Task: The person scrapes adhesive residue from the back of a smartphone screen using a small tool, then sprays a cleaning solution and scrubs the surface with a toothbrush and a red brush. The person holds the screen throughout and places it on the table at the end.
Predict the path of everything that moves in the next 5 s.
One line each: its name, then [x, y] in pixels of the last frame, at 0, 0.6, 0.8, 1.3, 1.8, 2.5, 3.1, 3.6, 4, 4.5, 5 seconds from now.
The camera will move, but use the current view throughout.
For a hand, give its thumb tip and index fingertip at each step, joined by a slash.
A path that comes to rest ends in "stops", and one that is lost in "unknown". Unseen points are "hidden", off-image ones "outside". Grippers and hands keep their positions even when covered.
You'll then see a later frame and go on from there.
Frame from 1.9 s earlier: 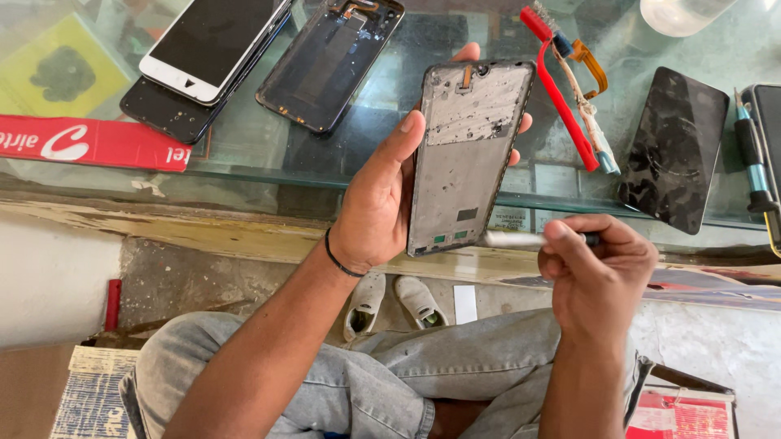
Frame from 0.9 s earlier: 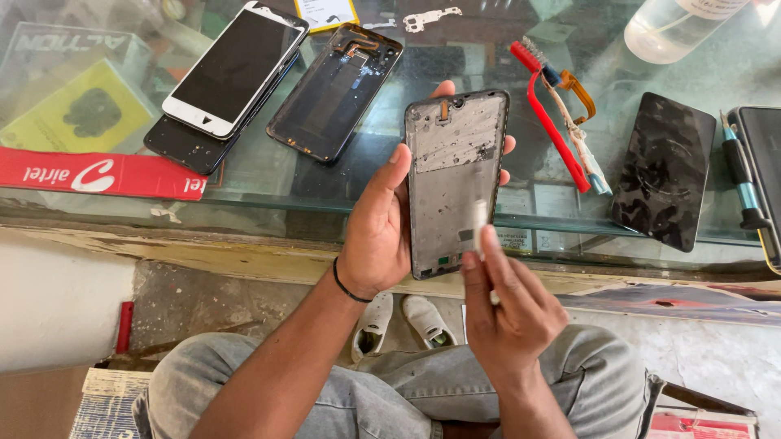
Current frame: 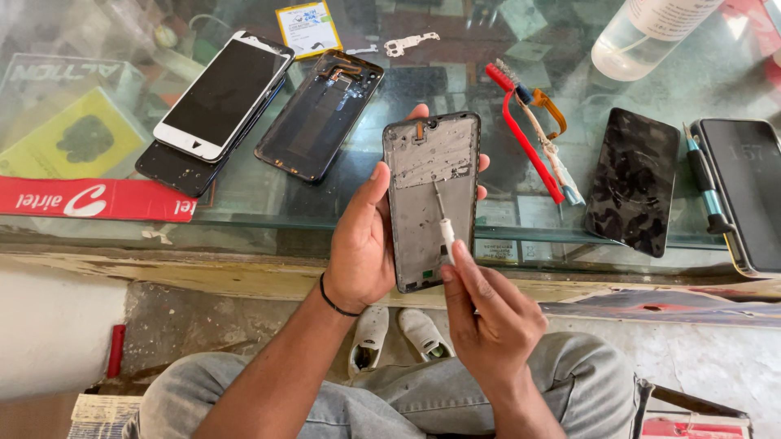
small white screwdriver: [448, 235] [447, 236] [453, 234] [464, 229] [454, 233] [448, 235] [453, 233] [441, 238] [468, 226] [448, 233] [433, 240]
right hand: [451, 263]/[463, 239] [450, 266]/[461, 241] [454, 264]/[466, 241] [460, 262]/[474, 237] [449, 267]/[463, 239] [447, 266]/[458, 241] [453, 265]/[465, 239] [442, 267]/[454, 241] [459, 260]/[476, 235] [445, 266]/[458, 241] [434, 271]/[445, 246]

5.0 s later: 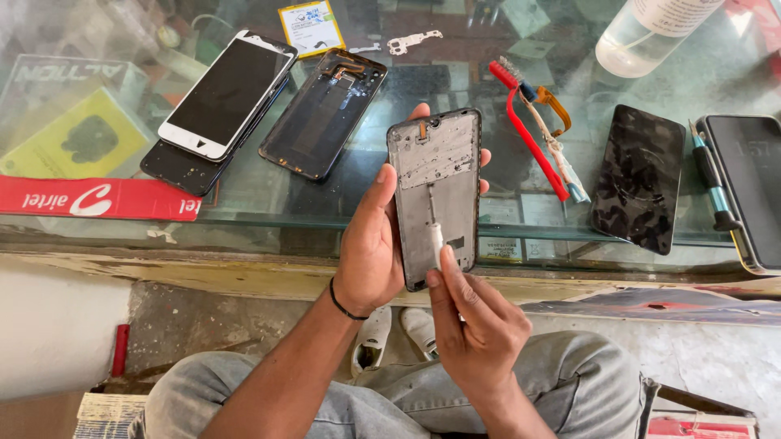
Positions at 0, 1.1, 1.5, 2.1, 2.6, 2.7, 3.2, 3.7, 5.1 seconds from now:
small white screwdriver: [437, 239] [443, 234] [437, 235] [428, 240] [455, 229] [472, 217] [465, 226] [473, 225] [476, 195]
right hand: [438, 270]/[449, 245] [441, 269]/[452, 245] [436, 269]/[449, 245] [436, 264]/[447, 242] [457, 258]/[471, 232] [466, 252]/[481, 227] [467, 256]/[480, 230] [475, 259]/[488, 231] [476, 233]/[490, 203]

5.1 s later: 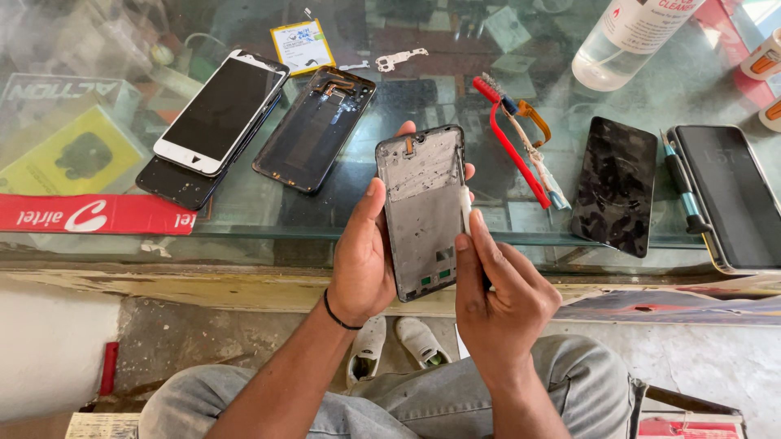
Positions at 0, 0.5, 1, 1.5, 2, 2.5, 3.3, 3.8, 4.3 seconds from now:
small white screwdriver: [465, 204] [468, 207] [470, 221] [417, 215] [404, 213] [431, 230] [415, 241] [435, 238] [427, 247]
right hand: [466, 240]/[479, 212] [473, 244]/[481, 215] [476, 247]/[488, 220] [429, 247]/[437, 218] [415, 249]/[420, 218] [435, 264]/[443, 236] [428, 271]/[431, 243] [441, 272]/[447, 246] [437, 277]/[445, 251]

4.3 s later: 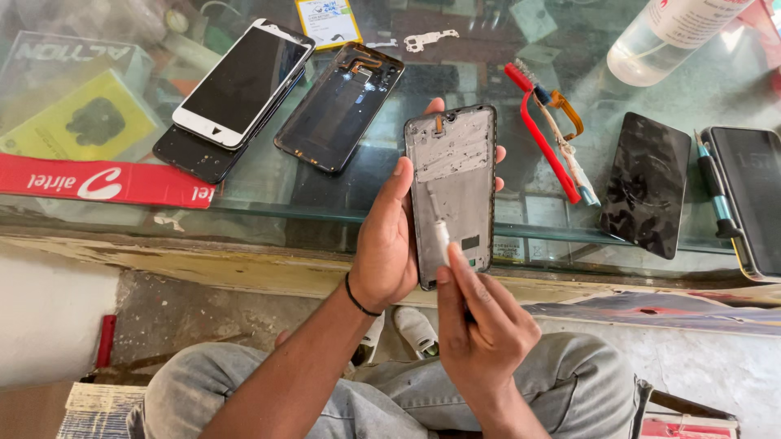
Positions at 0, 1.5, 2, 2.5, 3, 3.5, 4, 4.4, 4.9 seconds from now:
small white screwdriver: [442, 237] [434, 236] [455, 227] [443, 232] [468, 218] [485, 203] [470, 201] [475, 214] [480, 221]
right hand: [450, 268]/[461, 242] [439, 268]/[449, 241] [455, 261]/[468, 233] [451, 260]/[461, 233] [470, 253]/[481, 225] [479, 239]/[490, 210] [475, 238]/[488, 209] [478, 246]/[492, 219] [485, 254]/[498, 226]

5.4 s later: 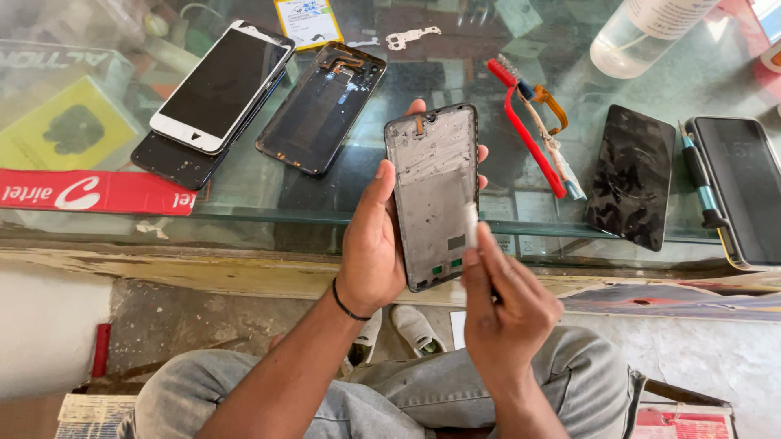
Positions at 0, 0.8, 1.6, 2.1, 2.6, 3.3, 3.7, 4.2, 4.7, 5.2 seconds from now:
small white screwdriver: [471, 218] [471, 198] [439, 215] [435, 218] [519, 246] [481, 142] [482, 154] stops
clear spray bottle of cleaner: [652, 27] [652, 27] [652, 27] [652, 27] [652, 27] [652, 27] [652, 27] [652, 27] [652, 27] outside
worn white and blue toothbrush with orange strip: [548, 139] [548, 139] [548, 139] [548, 139] [548, 139] [548, 139] [548, 139] [572, 123] [554, 123] [549, 126]
right hand: [473, 254]/[486, 225] [470, 237]/[482, 208] [447, 251]/[456, 219] [450, 251]/[456, 222] [521, 274]/[543, 252] [486, 187]/[480, 162] [573, 161]/[576, 150] [581, 143]/[587, 118] [561, 153]/[567, 123] outside

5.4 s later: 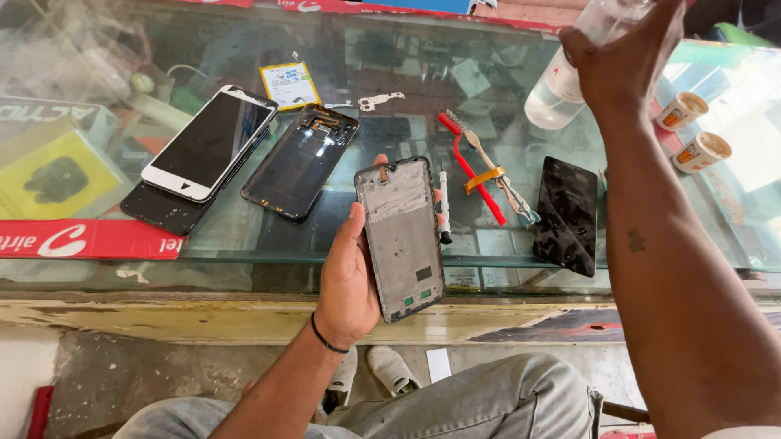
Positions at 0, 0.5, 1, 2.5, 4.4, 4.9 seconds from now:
gray smartphone frame: [400, 238] [413, 238] [417, 231] [416, 230] [405, 237] [407, 237]
clear spray bottle of cleaner: [583, 59] [491, 312] [439, 314] [433, 330] [580, 87] [580, 87]
worn white and blue toothbrush with orange strip: [498, 176] [498, 176] [498, 176] [498, 176] [498, 176] [519, 137]
left hand: [356, 202]/[388, 158] [367, 202]/[405, 157] [372, 203]/[410, 166] [371, 200]/[407, 155] [357, 199]/[396, 154] [356, 198]/[397, 152]
right hand: [566, 34]/outside [460, 303]/[558, 192] [416, 308]/[460, 195] [403, 327]/[449, 230] unknown

